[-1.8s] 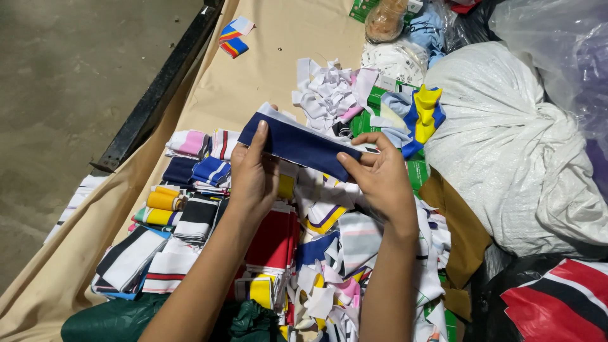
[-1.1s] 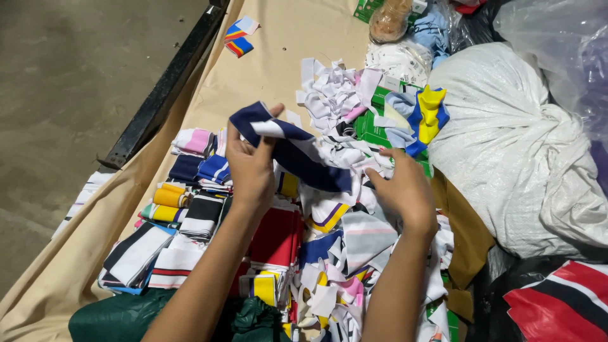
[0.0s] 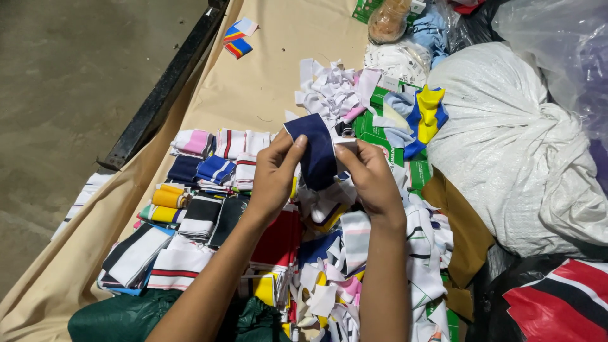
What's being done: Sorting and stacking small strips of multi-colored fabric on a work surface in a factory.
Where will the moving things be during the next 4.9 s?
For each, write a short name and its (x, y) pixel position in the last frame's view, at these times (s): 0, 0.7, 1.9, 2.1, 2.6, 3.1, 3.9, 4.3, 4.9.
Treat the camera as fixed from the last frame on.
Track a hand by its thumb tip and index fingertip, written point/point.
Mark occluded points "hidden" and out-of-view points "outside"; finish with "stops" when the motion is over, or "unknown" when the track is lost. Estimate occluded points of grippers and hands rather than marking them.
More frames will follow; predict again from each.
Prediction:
wide navy fabric strip with white ends: (313, 150) (292, 164) (312, 169) (306, 170) (305, 163) (314, 164) (312, 167) stops
left hand: (302, 140)/(316, 132) (270, 121)/(282, 108) (333, 162)/(334, 145) (324, 157)/(301, 142) (316, 155)/(288, 124) (320, 148)/(320, 125) (318, 147)/(313, 141) (314, 142)/(309, 147) (316, 146)/(319, 146)
right hand: (336, 147)/(328, 155) (325, 196)/(335, 204) (338, 139)/(333, 149) (331, 143)/(327, 144) (313, 156)/(314, 152) (328, 145)/(314, 133) (329, 135)/(319, 142) (319, 147)/(321, 143) (328, 137)/(327, 148)

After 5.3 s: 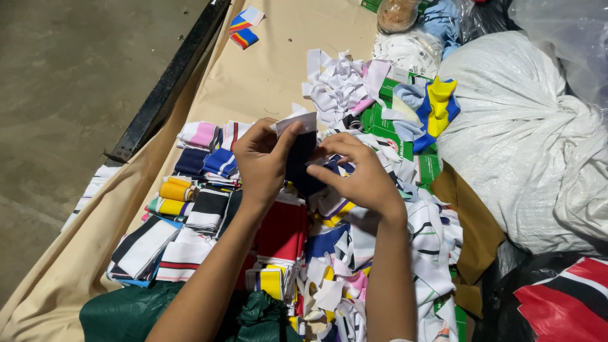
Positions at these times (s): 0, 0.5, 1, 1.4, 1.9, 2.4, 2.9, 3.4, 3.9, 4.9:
wide navy fabric strip with white ends: (301, 154) (284, 144) (270, 146) (278, 138) (293, 141) (246, 155) (244, 155) (270, 133) (274, 131) (312, 145)
left hand: (297, 126)/(292, 135) (253, 108)/(249, 131) (187, 95)/(197, 119) (158, 97)/(171, 120) (151, 92)/(167, 111) (179, 96)/(187, 116) (169, 91)/(181, 114) (116, 116)/(135, 126) (121, 108)/(135, 117) (311, 130)/(315, 122)
right hand: (310, 169)/(315, 156) (314, 162)/(310, 157) (336, 185)/(347, 196) (385, 132)/(394, 165) (434, 136)/(438, 164) (356, 153)/(362, 157) (324, 167)/(324, 166) (391, 132)/(399, 131) (403, 130)/(401, 140) (323, 137)/(321, 144)

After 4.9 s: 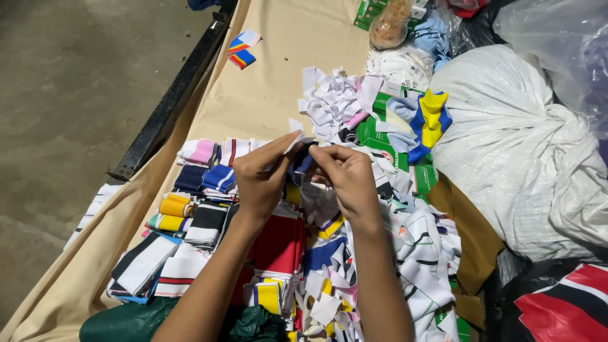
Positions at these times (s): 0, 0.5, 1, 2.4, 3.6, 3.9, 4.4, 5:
wide navy fabric strip with white ends: (302, 157) (308, 161) (309, 178) (302, 169) (318, 158) (318, 159) (303, 161) (283, 156)
left hand: (299, 142)/(302, 135) (319, 170)/(324, 144) (316, 172)/(323, 156) (291, 159)/(302, 164) (305, 170)/(310, 168) (303, 170)/(307, 173) (305, 141)/(310, 161) (280, 148)/(271, 129)
right hand: (312, 149)/(311, 156) (322, 138)/(317, 151) (328, 167)/(329, 168) (307, 163)/(304, 161) (328, 139)/(327, 137) (326, 141)/(329, 136) (297, 171)/(296, 163) (293, 155)/(296, 147)

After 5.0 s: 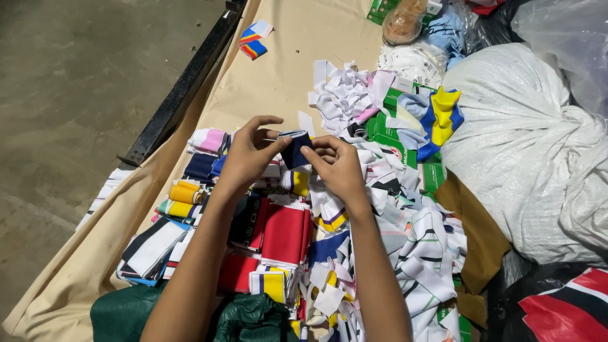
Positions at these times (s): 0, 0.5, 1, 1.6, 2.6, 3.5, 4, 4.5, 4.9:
wide navy fabric strip with white ends: (295, 149) (312, 140) (301, 144) (301, 144) (298, 140) stops
navy and pale blue fabric strip: hidden hidden hidden hidden (324, 162) (343, 149) (347, 150) (304, 140) (301, 136)
left hand: (292, 141)/(283, 121) (293, 154)/(295, 148) (299, 158)/(295, 125) (303, 170)/(294, 152) (311, 169)/(302, 151) (333, 164)/(333, 169) (324, 158)/(328, 165) (277, 117)/(289, 111) (282, 122)/(277, 111)
right hand: (304, 149)/(307, 141) (320, 140)/(325, 135) (310, 135)/(307, 126) (303, 148)/(318, 131) (323, 172)/(328, 160) (356, 128)/(347, 117) (382, 118)/(375, 113) (312, 170)/(314, 168) (331, 156)/(337, 122)

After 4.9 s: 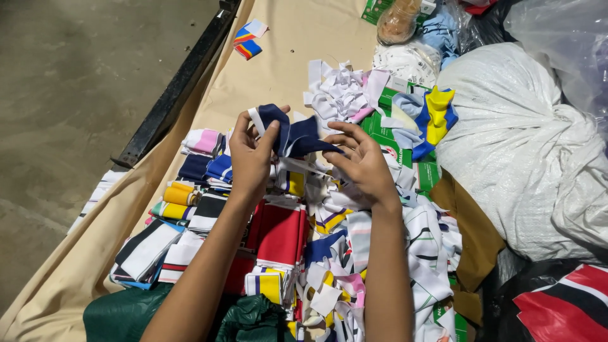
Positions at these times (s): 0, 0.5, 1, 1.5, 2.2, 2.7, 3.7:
navy and pale blue fabric strip: (296, 136) (313, 169) (315, 167) (302, 157) (307, 176) stops
white fabric strip with black markings: hidden hidden hidden (357, 143) (330, 169) (298, 158) (311, 155)
left hand: (277, 122)/(272, 111) (315, 151)/(320, 155) (334, 167)/(319, 171) (314, 152)/(299, 157) (337, 193)/(331, 124) (295, 139)/(305, 124) (300, 132)/(314, 151)
right hand: (327, 156)/(332, 122) (321, 140)/(311, 144) (317, 167)/(308, 150) (386, 125)/(384, 115) (340, 153)/(322, 140) (312, 174)/(299, 163) (317, 171)/(315, 182)

